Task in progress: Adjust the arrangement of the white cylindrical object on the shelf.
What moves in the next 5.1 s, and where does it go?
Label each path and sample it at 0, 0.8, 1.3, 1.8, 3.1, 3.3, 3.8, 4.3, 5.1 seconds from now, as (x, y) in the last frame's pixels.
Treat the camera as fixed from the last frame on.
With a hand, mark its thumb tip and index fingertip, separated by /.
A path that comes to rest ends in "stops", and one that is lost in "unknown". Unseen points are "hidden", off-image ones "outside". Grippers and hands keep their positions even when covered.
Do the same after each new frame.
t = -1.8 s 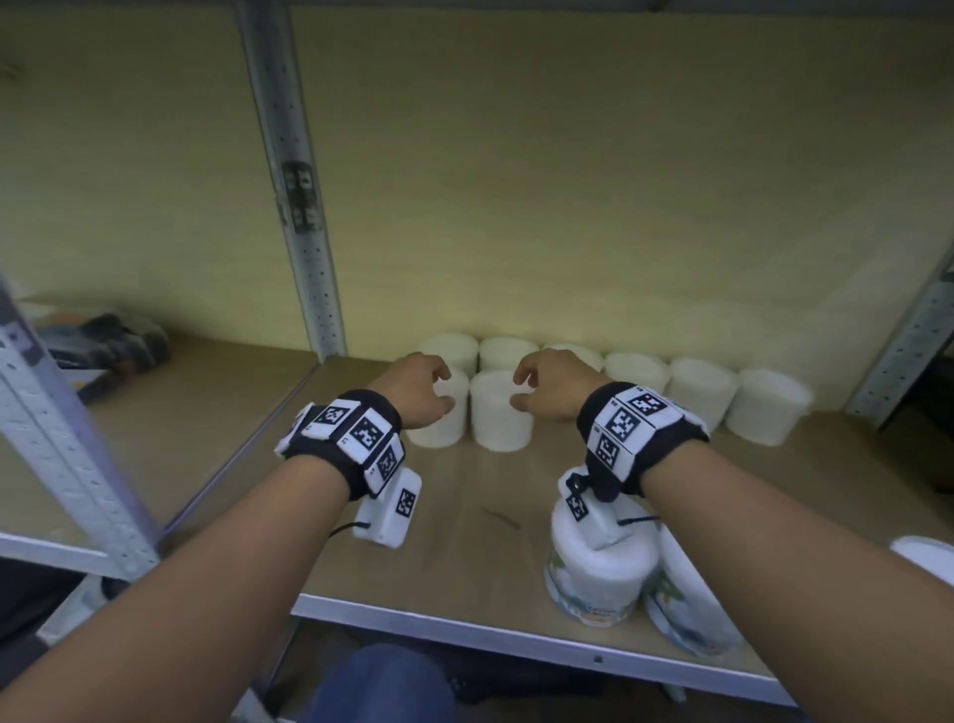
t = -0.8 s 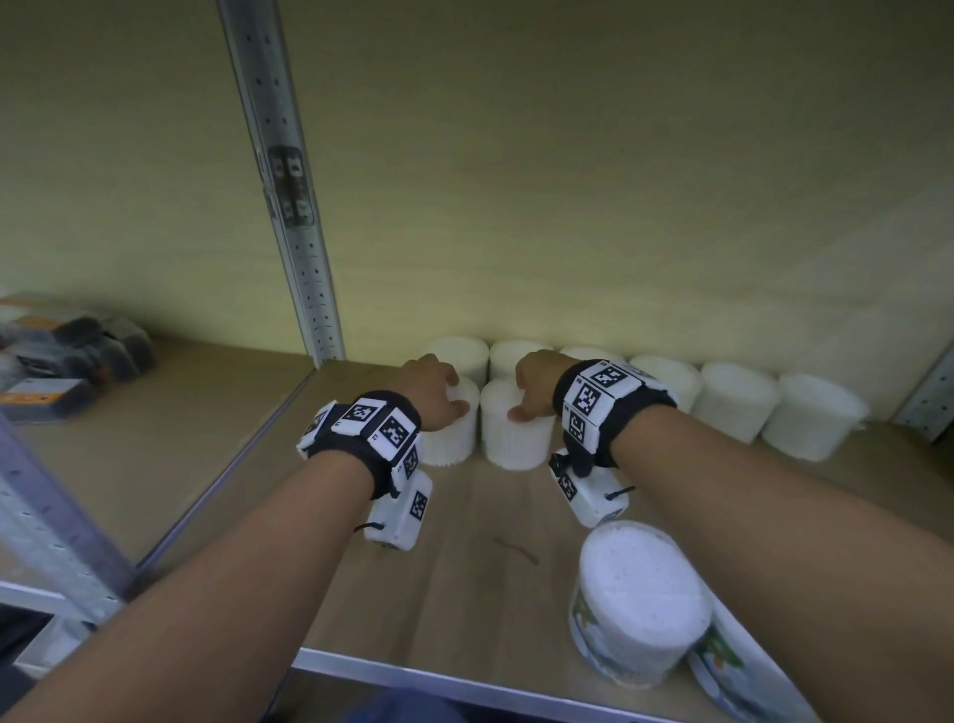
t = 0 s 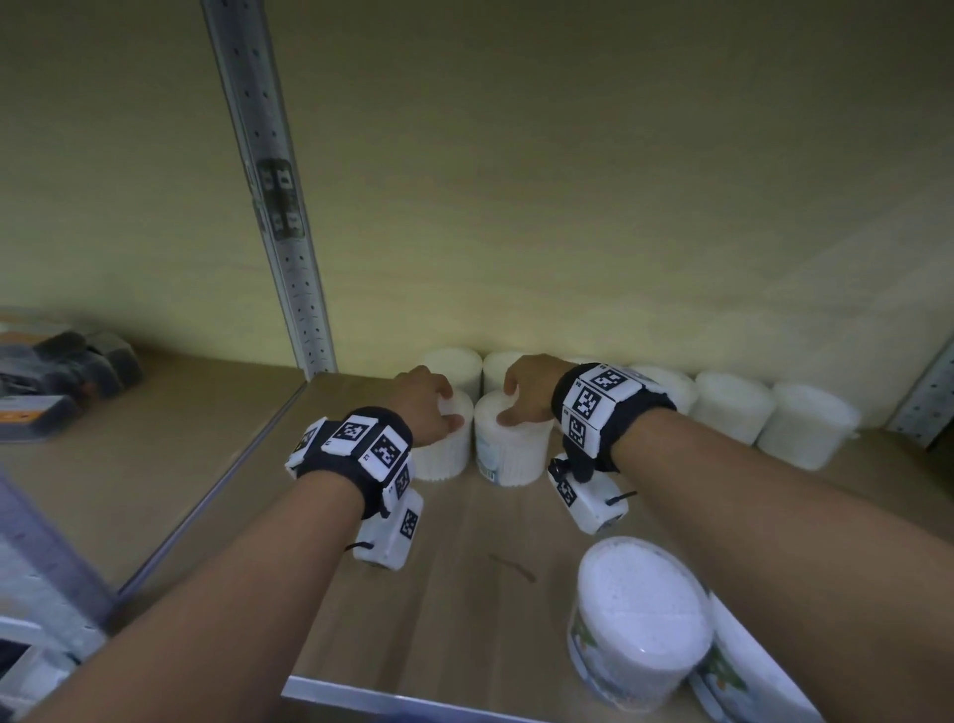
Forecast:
left hand: (461, 415)/(447, 389) (461, 415)/(447, 390) (462, 413)/(449, 388) (462, 415)/(448, 390) (443, 420)/(456, 391) (427, 420)/(461, 393) (461, 411)/(433, 388) (424, 422)/(449, 390) (442, 417)/(450, 386)
right hand: (497, 411)/(514, 386) (525, 415)/(503, 396) (492, 425)/(516, 395) (496, 419)/(509, 388) (507, 433)/(504, 391) stops

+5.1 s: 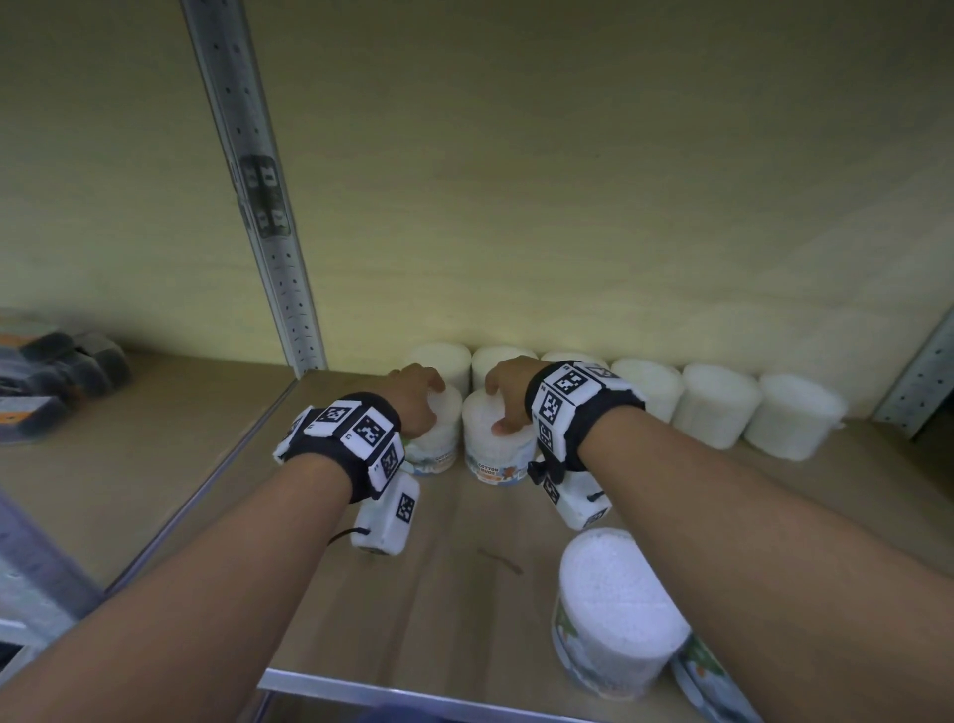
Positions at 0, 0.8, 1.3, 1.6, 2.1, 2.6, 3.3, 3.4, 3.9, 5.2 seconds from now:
white cylindrical tub with label: (434, 434) (431, 434) (433, 435) (432, 435) (421, 447) (377, 517) (388, 619) (390, 620) (396, 620) hidden
white cylindrical tub with label: (498, 438) (498, 438) (497, 439) (496, 439) (486, 452) (459, 528) (494, 629) (494, 631) (497, 619) hidden
left hand: (429, 413)/(438, 382) (434, 411)/(430, 382) (447, 407)/(430, 383) (446, 411)/(431, 385) (440, 421)/(424, 391) (397, 484)/(382, 447) (422, 566)/(403, 516) (423, 565)/(404, 516) (424, 522)/(440, 471) (750, 384)/(727, 353)
right hand: (493, 426)/(493, 386) (470, 466)/(479, 403) (494, 424)/(494, 389) (493, 425)/(491, 389) (489, 439)/(490, 400) (450, 536)/(453, 462) (501, 627)/(474, 539) (502, 625)/(472, 537) (534, 542)/(517, 482) (802, 401)/(817, 383)

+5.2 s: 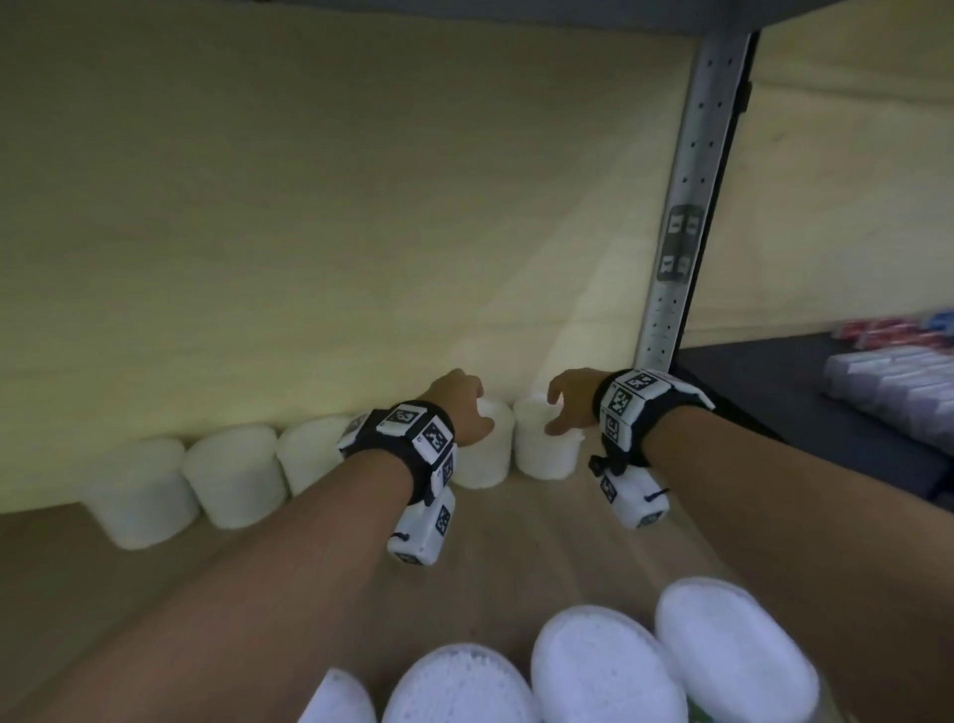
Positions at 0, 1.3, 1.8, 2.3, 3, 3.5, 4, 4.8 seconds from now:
left hand: (493, 419)/(476, 388) (496, 428)/(481, 404) stops
right hand: (543, 425)/(559, 401) (539, 416)/(551, 388) (535, 412)/(543, 386) (546, 425)/(538, 391) (535, 422)/(545, 391) (532, 413)/(552, 393) (545, 422)/(536, 391) (541, 425)/(538, 395)

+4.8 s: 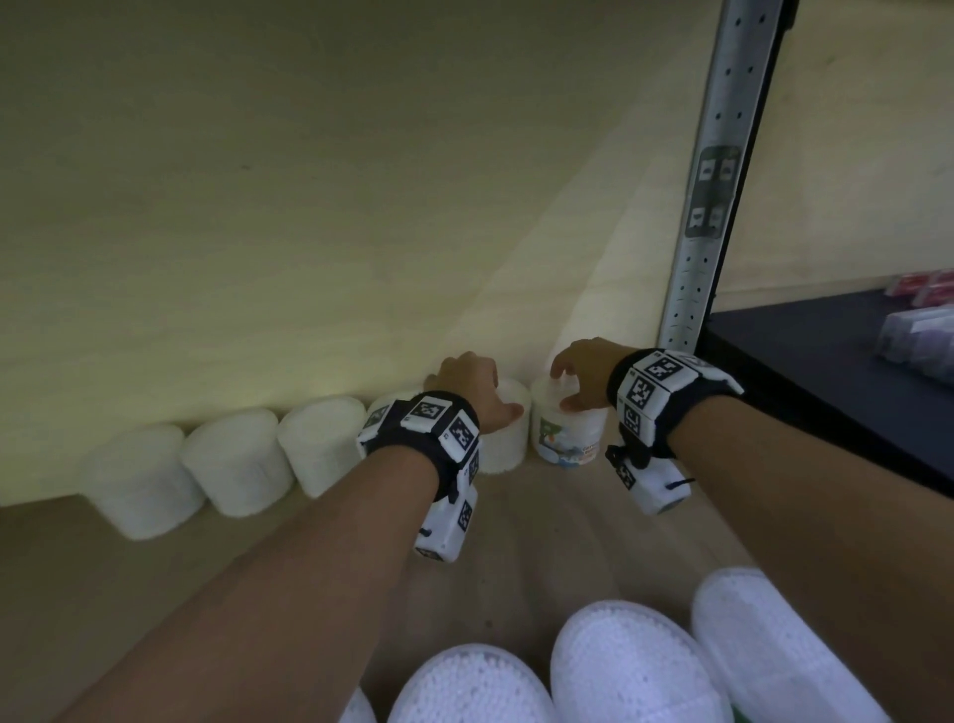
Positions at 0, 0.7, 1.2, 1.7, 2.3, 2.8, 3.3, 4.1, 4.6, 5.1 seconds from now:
white cylindrical tub with label: (568, 423) (569, 423) (569, 422) (569, 424) (570, 424) (570, 424) (570, 423) (573, 438) (620, 498) (657, 547)
white cylindrical tub with label: (502, 431) (494, 433) (498, 437) (495, 439) (496, 440) (498, 443) (496, 441) (504, 450) (536, 493) (579, 551)
left hand: (521, 404)/(491, 385) (508, 410)/(497, 384) (507, 402)/(488, 384) (510, 412)/(493, 389) (499, 415)/(512, 393) (519, 413)/(497, 392) (518, 421)/(508, 394) (526, 420)/(500, 398) unknown
right hand: (558, 401)/(555, 369) (559, 397)/(554, 364) (555, 398)/(555, 367) (556, 399)/(556, 368) (556, 397)/(557, 367) (558, 397)/(557, 369) (558, 396)/(559, 368) (557, 417)/(562, 380) (605, 475)/(599, 431) (648, 557)/(646, 496)

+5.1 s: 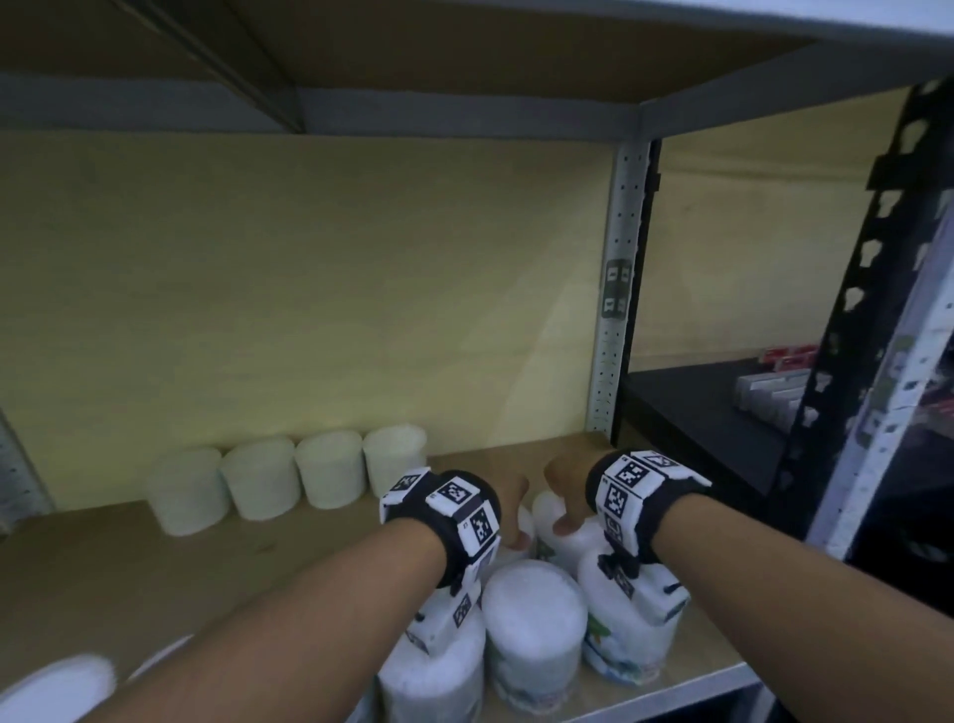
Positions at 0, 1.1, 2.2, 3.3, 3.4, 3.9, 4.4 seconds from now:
white cylindrical tub with label: (566, 534) (553, 553) stops
white cylindrical tub with label: (514, 540) (470, 547) stops
left hand: (525, 548)/(507, 508) (317, 456)/(314, 436) (345, 447)/(332, 432) stops
right hand: (561, 542)/(566, 504) (399, 438)/(411, 424) (382, 443)/(402, 426) (382, 445)/(397, 420) (389, 446)/(391, 422) (374, 447)/(403, 431) (389, 445)/(383, 424)

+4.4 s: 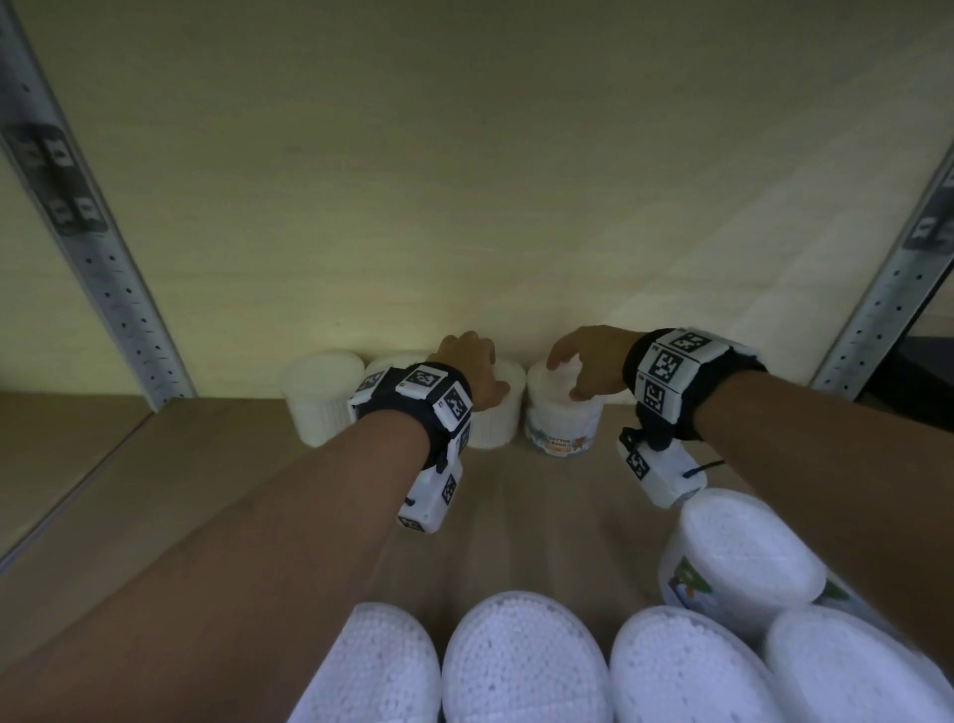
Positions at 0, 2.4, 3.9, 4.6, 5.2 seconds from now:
white cylindrical tub with label: (562, 410) (565, 411) (569, 425) (593, 515) (622, 564)
white cylindrical tub with label: (496, 408) (489, 411) (490, 428) (504, 534) (513, 559)
left hand: (506, 381)/(489, 357) (475, 384)/(508, 368) (497, 411)/(515, 379) (508, 532)/(540, 470) (502, 570)/(538, 504)
right hand: (567, 387)/(552, 357) (568, 393)/(564, 360) (577, 408)/(571, 371) (592, 537)/(567, 458) (621, 576)/(609, 515)

